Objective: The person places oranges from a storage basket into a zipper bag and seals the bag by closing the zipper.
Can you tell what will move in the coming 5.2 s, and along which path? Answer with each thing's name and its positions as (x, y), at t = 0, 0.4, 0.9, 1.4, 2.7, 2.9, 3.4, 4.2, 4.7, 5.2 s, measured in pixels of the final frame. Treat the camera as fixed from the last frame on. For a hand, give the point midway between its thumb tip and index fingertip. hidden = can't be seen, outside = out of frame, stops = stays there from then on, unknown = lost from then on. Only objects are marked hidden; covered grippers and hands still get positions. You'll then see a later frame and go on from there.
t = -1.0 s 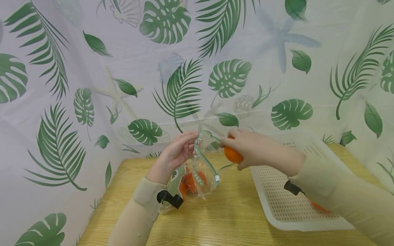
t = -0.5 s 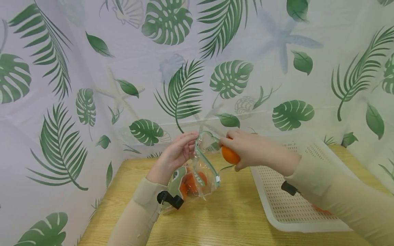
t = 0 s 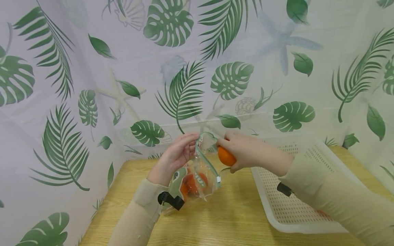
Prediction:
orange: (227, 156) (227, 158) (206, 191) stops
right hand: (228, 157) (228, 159) (228, 159) (233, 161) (249, 166) (251, 166) (258, 167) (266, 169) (271, 171) (279, 172)

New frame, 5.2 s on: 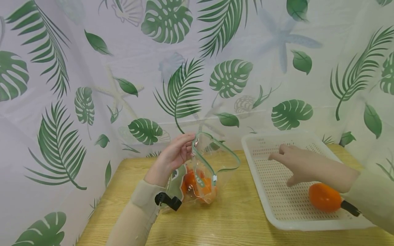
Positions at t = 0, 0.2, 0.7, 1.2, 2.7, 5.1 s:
right hand: (277, 170) (280, 172) (287, 174) (291, 175) (308, 187) unknown

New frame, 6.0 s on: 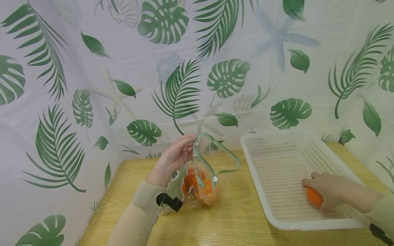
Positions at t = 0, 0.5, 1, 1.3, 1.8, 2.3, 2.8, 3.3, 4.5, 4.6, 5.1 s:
orange: (316, 195) (314, 193) (310, 190) (307, 188) (305, 186) (302, 184) (296, 179) (290, 175) (273, 167) (270, 166) (257, 163)
right hand: (309, 194) (306, 191) (303, 189) (301, 187) (298, 185) (296, 183) (290, 179) (284, 176) (267, 168) (265, 167) (253, 164)

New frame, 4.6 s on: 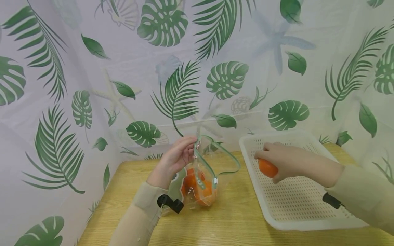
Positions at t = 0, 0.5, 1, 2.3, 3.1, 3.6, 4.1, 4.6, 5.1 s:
orange: (206, 194) (206, 194) (206, 194) (206, 194) (206, 194) (206, 194) (200, 192) (206, 189) (221, 182)
orange: (268, 167) (255, 164) (245, 163) (229, 162) (218, 177) (215, 176) (213, 173) (216, 169) (223, 159)
left hand: (202, 139) (203, 139) (203, 138) (203, 138) (202, 137) (201, 133) (199, 129) (200, 126) (198, 122)
right hand: (264, 168) (251, 165) (243, 165) (229, 164) (222, 163) (223, 165) (227, 163) (228, 160) (234, 148)

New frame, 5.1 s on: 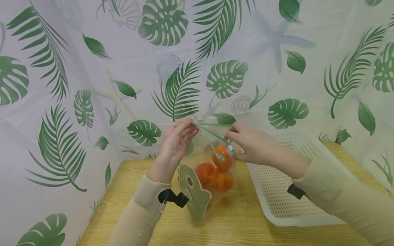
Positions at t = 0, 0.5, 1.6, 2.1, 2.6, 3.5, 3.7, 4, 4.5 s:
clear zipper bag with green monster print: (206, 171) (207, 168) (205, 170) (205, 169) (206, 168) (211, 162) (213, 158) (211, 155) (208, 150)
orange: (222, 180) (223, 168) (220, 188) (221, 189) (222, 186) (231, 179) (235, 175) (236, 169) (230, 160)
orange: (223, 157) (220, 146) (207, 165) (208, 166) (209, 163) (215, 160) (217, 159) (218, 158) (213, 154)
left hand: (198, 120) (198, 116) (183, 126) (182, 130) (182, 134) (176, 132) (174, 129) (170, 124) (167, 118)
right hand: (234, 146) (238, 135) (230, 126) (231, 125) (234, 121) (241, 115) (244, 112) (246, 110) (248, 111)

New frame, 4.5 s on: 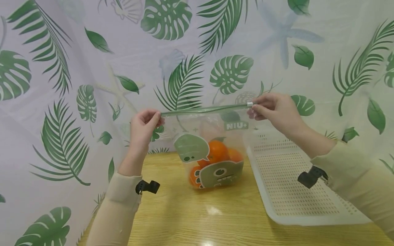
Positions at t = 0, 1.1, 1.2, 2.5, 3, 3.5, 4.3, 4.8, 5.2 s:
orange: (216, 152) (213, 157) (213, 157) (213, 159) stops
left hand: (170, 114) (188, 117) (195, 116) (244, 110) (241, 107) (241, 107) (238, 109) (232, 110) (225, 111)
right hand: (253, 108) (248, 110) (247, 111) (247, 110) (245, 110) (245, 111) (247, 112) stops

